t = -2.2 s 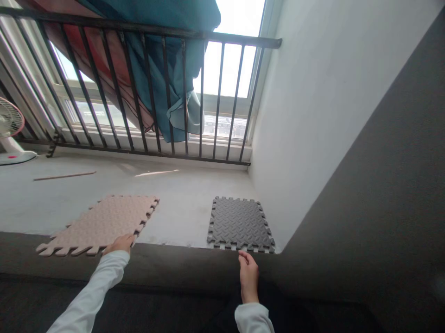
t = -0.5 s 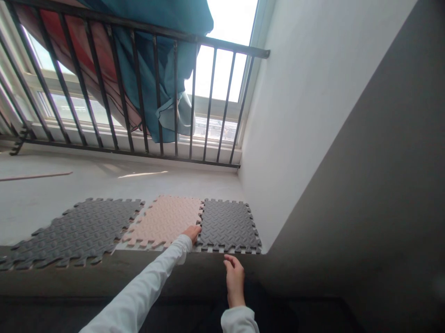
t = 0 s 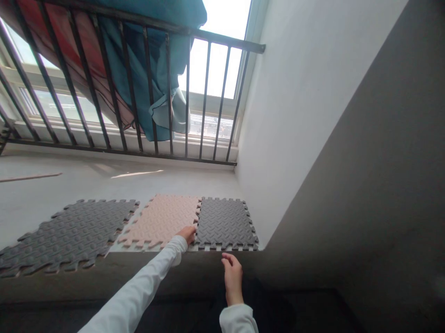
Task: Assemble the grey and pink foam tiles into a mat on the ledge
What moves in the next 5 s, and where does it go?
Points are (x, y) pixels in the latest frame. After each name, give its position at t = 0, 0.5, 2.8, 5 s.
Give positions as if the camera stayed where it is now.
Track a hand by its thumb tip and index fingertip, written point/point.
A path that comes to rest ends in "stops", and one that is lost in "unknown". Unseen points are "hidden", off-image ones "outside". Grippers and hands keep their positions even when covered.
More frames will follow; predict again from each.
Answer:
right hand: (225, 259)/(222, 255) (223, 257)/(220, 253) (222, 261)/(219, 257) (220, 249)/(217, 249)

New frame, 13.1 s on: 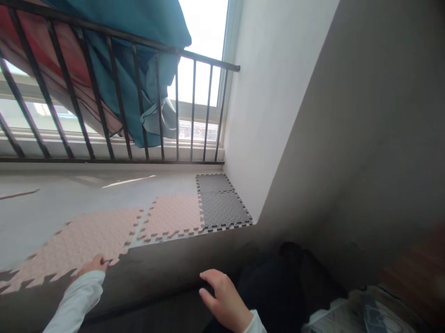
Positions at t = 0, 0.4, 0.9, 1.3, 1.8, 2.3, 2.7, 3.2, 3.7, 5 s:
pink foam tile: (80, 242) (72, 246) (122, 220) (149, 205) (174, 192) (176, 190) stops
left hand: (104, 255)/(100, 263) (81, 263)/(69, 269) unknown
right hand: (202, 291)/(198, 276) (212, 246)/(210, 242) (208, 232)/(210, 229) (212, 234)/(210, 226) (226, 228)/(227, 222) (228, 228)/(237, 217) stops

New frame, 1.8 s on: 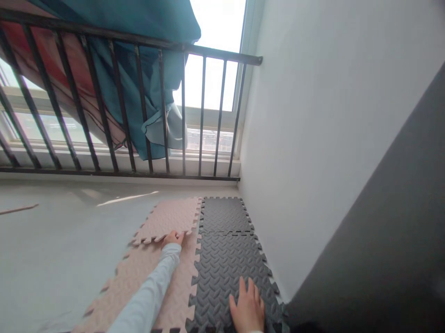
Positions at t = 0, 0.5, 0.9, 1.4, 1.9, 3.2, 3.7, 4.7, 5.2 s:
pink foam tile: (170, 219) (176, 215) stops
left hand: (181, 232)/(178, 238) (190, 230)/(186, 232) (191, 233)/(187, 233) (188, 235)/(187, 237) (200, 241)/(198, 230) (176, 235)/(169, 229) (164, 241)/(158, 232) (155, 262)/(148, 242) (154, 265)/(147, 244)
right hand: (235, 298)/(238, 282) (239, 292)/(254, 271) (238, 292)/(254, 271) (240, 292)/(254, 271) (240, 292)/(254, 269) (239, 292)/(254, 271) (240, 291)/(255, 270) (194, 237)/(201, 222) (193, 225)/(199, 220)

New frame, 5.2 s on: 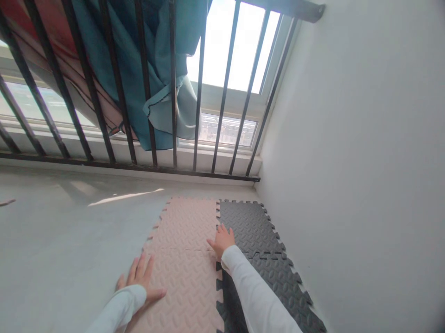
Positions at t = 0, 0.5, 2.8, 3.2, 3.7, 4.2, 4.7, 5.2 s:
pink foam tile: (177, 291) (177, 291) (177, 291) outside (158, 330) (158, 329) outside (162, 332)
grey foam tile: (271, 296) (271, 296) (271, 296) outside outside outside outside outside
left hand: (160, 289)/(151, 258) (157, 293)/(151, 260) (172, 306)/(174, 281) outside outside outside outside outside
right hand: (208, 240)/(214, 230) (209, 230)/(216, 218) outside outside outside outside outside outside

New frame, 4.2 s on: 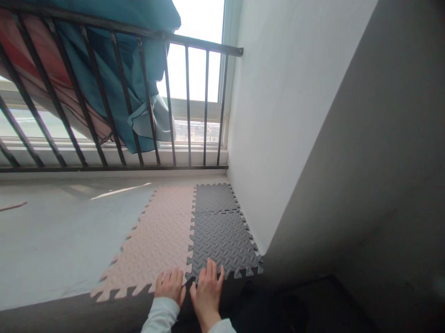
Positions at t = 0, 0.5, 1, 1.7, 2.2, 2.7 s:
pink foam tile: (153, 249) (157, 251) (156, 252) (157, 250) (155, 251) (139, 241)
left hand: (178, 286)/(181, 271) (184, 285)/(186, 273) (186, 282)/(186, 279) (185, 281)/(187, 279) (181, 270)/(181, 270) (169, 223)/(167, 224)
right hand: (193, 281)/(200, 271) (200, 279)/(205, 264) stops

